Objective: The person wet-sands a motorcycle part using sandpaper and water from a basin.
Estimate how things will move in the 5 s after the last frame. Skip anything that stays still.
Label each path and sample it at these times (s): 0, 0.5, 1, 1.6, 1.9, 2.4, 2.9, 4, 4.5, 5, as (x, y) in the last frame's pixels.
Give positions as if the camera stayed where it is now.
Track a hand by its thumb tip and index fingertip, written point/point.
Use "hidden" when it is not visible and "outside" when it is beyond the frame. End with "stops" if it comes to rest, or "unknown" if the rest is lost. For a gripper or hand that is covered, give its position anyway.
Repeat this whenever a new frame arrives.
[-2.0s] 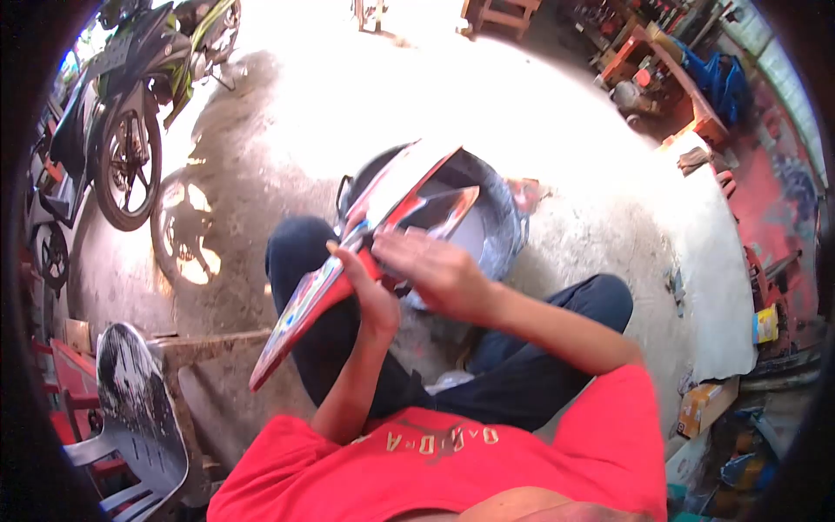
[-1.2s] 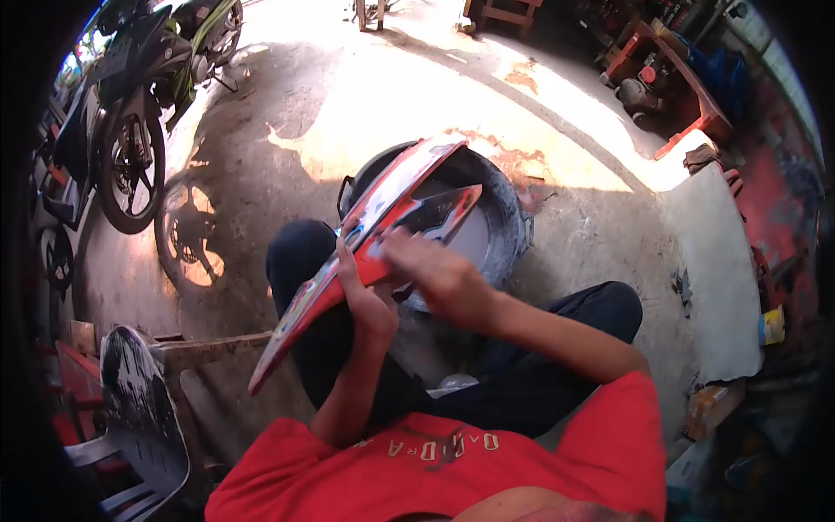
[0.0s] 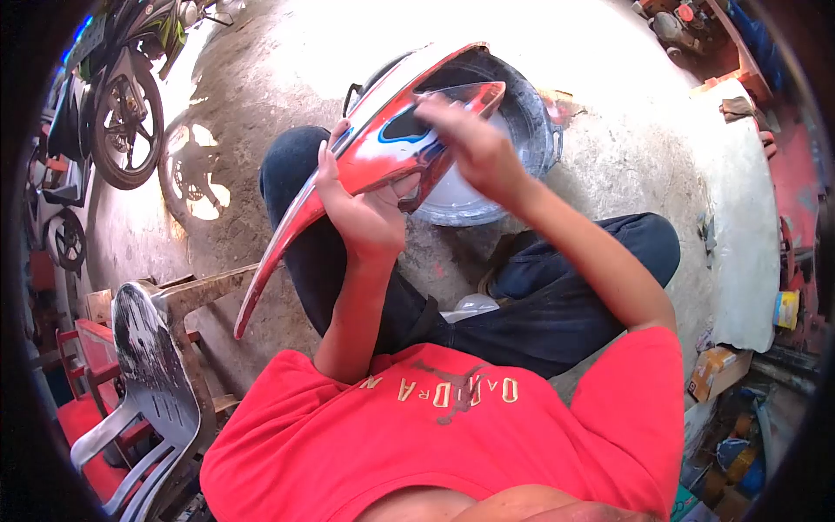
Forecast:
red and white motorcycle fairing panel: (363, 149) (364, 145) (355, 151) (347, 157) (345, 154) (366, 163) (384, 158) (374, 164) (358, 168) (372, 162)
small dark piece of sandpaper: (424, 104) (399, 140) (377, 149) (363, 150) (369, 197) (434, 84) (421, 116) (414, 93) (360, 150) (426, 89)
left hand: (315, 152)/(351, 118) (306, 155)/(340, 121) (297, 159)/(336, 122) (302, 156)/(341, 123) (283, 157)/(339, 118) (305, 162)/(373, 115) (366, 166)/(370, 103) (360, 173)/(352, 160) (347, 169)/(346, 159) (341, 161)/(348, 149)
right hand: (448, 134)/(422, 110) (432, 155)/(401, 133) (420, 180)/(385, 161) (416, 165)/(382, 140) (404, 178)/(365, 157) (448, 97)/(430, 77) (449, 130)/(420, 112) (432, 109)/(414, 85) (413, 170)/(375, 151) (440, 111)/(420, 83)

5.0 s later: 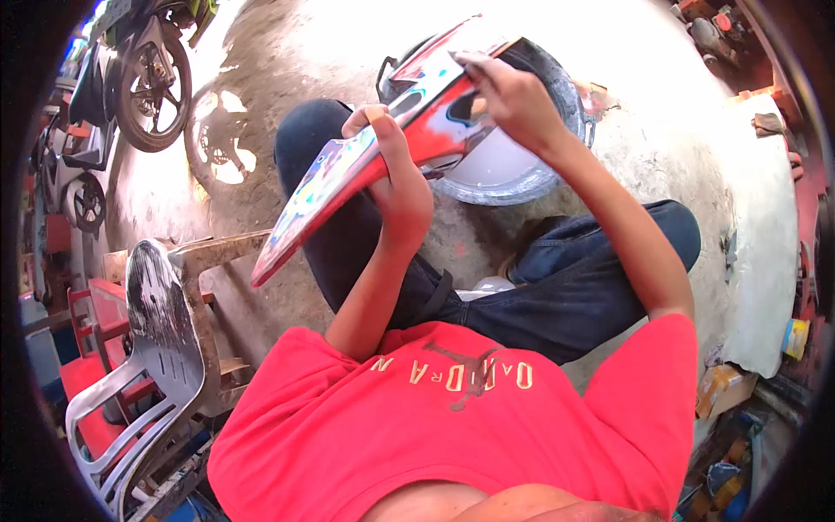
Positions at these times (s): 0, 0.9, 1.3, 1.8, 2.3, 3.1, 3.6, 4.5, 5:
red and white motorcycle fairing panel: (404, 124) (400, 112) (397, 112) (406, 106) (407, 102) (396, 110) (406, 104) (426, 121) (404, 125)
small dark piece of sandpaper: (462, 61) (453, 87) (431, 94) (428, 84) (466, 57) (413, 94) (430, 92) (446, 72) (401, 107)
left hand: (373, 120)/(380, 111) (343, 103)/(366, 96) (340, 103)/(366, 95) (333, 116)/(374, 99) (329, 114)/(374, 94) (321, 119)/(371, 97) (332, 112)/(380, 96) (402, 119)/(413, 114) (374, 118)/(383, 119)
right hand: (475, 84)/(457, 55) (482, 117)/(458, 88) (473, 124)/(443, 93) (466, 118)/(436, 87) (482, 83)/(465, 53) (452, 130)/(419, 102) (464, 114)/(434, 84) (469, 98)/(448, 69) (451, 130)/(417, 103)

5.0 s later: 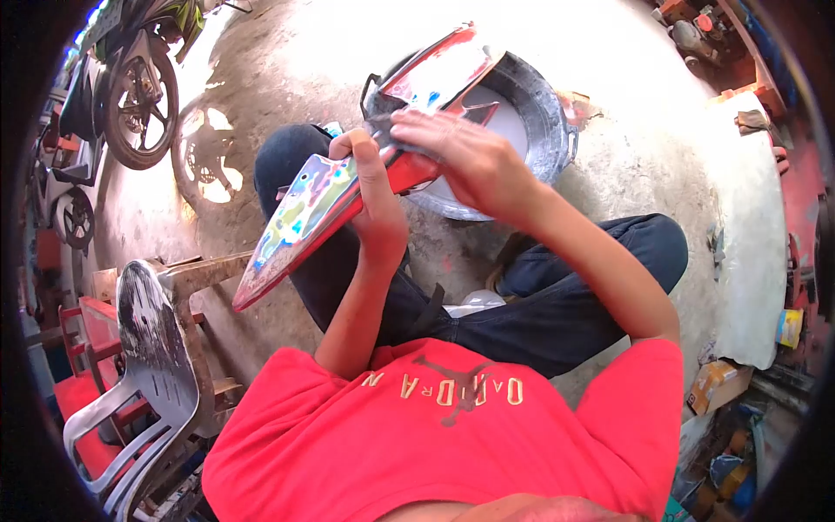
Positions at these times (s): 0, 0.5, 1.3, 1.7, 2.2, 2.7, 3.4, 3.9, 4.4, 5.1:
red and white motorcycle fairing panel: (389, 149) (381, 144) (372, 142) (360, 139) (369, 139) (369, 138) (366, 139) (364, 142) (359, 145) (365, 148)
small dark piece of sandpaper: (386, 130) (446, 70) (381, 117) (358, 144) (395, 102) (417, 83) (417, 89) (408, 90) (378, 124) (364, 122)
left hand: (360, 142)/(369, 143) (337, 137)/(350, 136) (329, 139)/(333, 133) (327, 137)/(333, 134) (326, 138)/(329, 133) (306, 138)/(327, 135) (306, 133)/(328, 128) (291, 139)/(331, 137) (291, 143)/(335, 136) (345, 138)/(342, 98)
right hand: (436, 151)/(402, 127) (461, 100)/(440, 71) (417, 148)/(385, 116) (416, 157)/(373, 134) (418, 131)/(398, 100) (441, 105)/(418, 78) (447, 121)/(419, 86) (436, 119)/(411, 89) (415, 145)/(384, 118) (416, 146)/(378, 128)

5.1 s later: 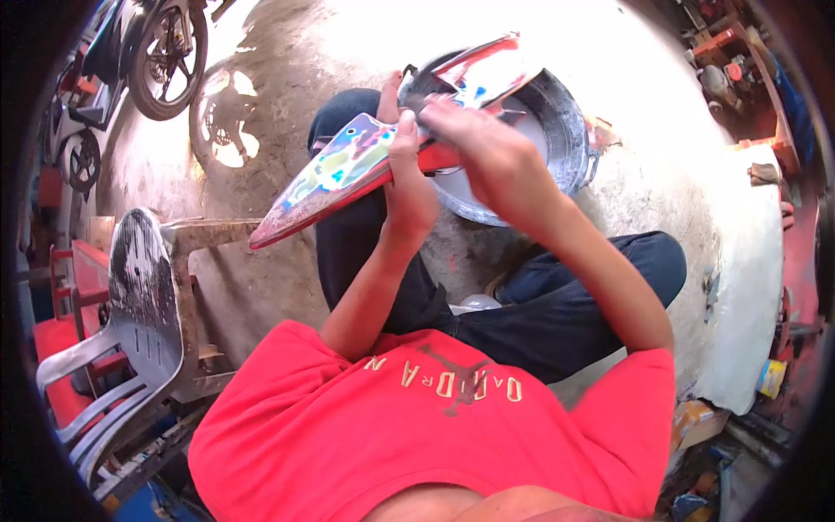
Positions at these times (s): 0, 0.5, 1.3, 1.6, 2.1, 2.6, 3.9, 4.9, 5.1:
red and white motorcycle fairing panel: (411, 130) (438, 140) (403, 149) (387, 145) (392, 133) (375, 138) (511, 99) (520, 120) (519, 117)
small dark piece of sandpaper: (417, 104) (528, 62) (500, 75) (492, 70) (515, 59) (520, 33) hidden hidden hidden
left hand: (397, 115)/(395, 78) (422, 143)/(407, 78) (346, 162)/(362, 125) (315, 164)/(334, 145) (309, 173)/(324, 158) (281, 167)/(296, 153) (452, 135)/(484, 148) (453, 141)/(494, 163) (458, 148)/(493, 159)
right hand: (462, 138)/(432, 113) (546, 66)/(533, 53) (509, 107)/(498, 77) (494, 80)/(482, 63) (509, 71)/(500, 60) (515, 39)/(509, 28) outside/(614, 3) (507, 160)/(509, 162) (477, 181)/(478, 179)

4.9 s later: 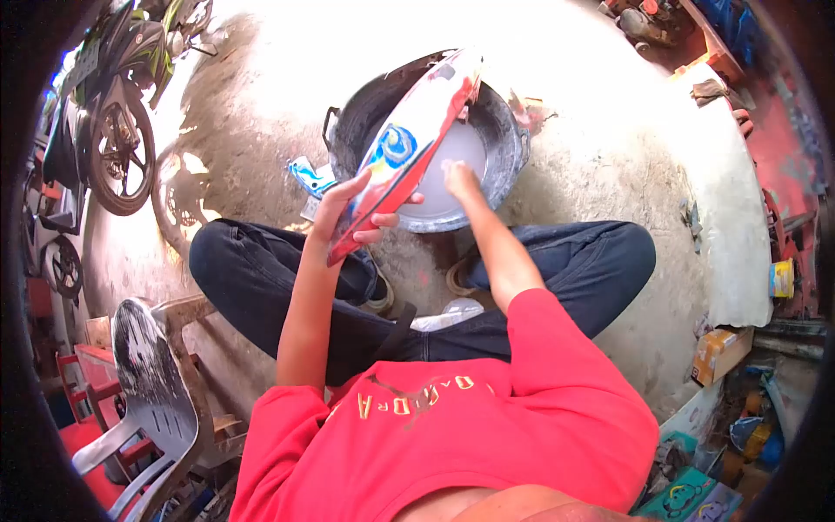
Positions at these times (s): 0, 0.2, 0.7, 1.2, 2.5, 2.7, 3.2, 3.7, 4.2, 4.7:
red and white motorcycle fairing panel: (420, 128) (422, 125) (382, 125) (372, 127) (385, 113) (393, 107) (388, 117) (382, 118) (378, 128) (377, 128)
small dark piece of sandpaper: hidden hidden (499, 78) (382, 118) (387, 83) (355, 154) (401, 89) hidden hidden hidden
left hand: (366, 167)/(411, 175) (374, 172)/(411, 171) (332, 179)/(390, 142) (319, 187)/(370, 149) (328, 137)/(384, 110) (330, 136)/(379, 113) (308, 137)/(386, 105) (297, 148)/(377, 118) (305, 156)/(372, 132) (297, 161)/(373, 133)
right hand: (443, 166)/(447, 168) (423, 195)/(425, 192) (494, 82)/(492, 86) (406, 139)/(381, 125) (394, 111)/(380, 94) (387, 146)/(362, 124) (408, 120)/(389, 99) (380, 168)/(354, 148) (386, 169)/(359, 149) (379, 164)/(358, 144)

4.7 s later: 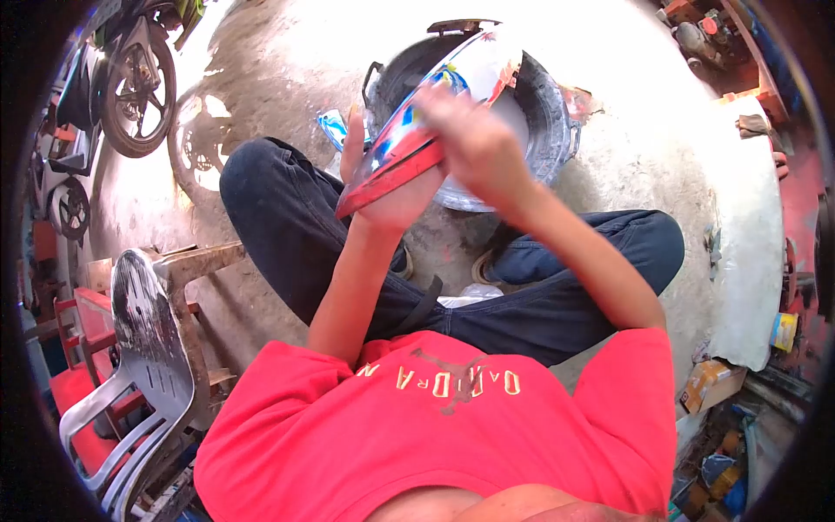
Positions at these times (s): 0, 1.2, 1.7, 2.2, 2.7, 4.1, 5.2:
red and white motorcycle fairing panel: (441, 94) (454, 99) (459, 83) (454, 91) (454, 102) (444, 105) (444, 97)
small dark piece of sandpaper: hidden (426, 139) (466, 90) (506, 144) hidden (386, 163) (414, 130)
left hand: (340, 116)/(435, 99) (368, 120)/(442, 93) (376, 123)/(446, 86) (379, 131)/(443, 96) (373, 150)/(441, 105) (358, 133)/(417, 115) (363, 143)/(425, 113)
right hand: (437, 135)/(417, 108) (456, 157)/(438, 122) (475, 128)/(465, 96) (508, 144)/(507, 146) (464, 173)/(470, 175) (426, 169)/(403, 143) (450, 140)/(422, 119)

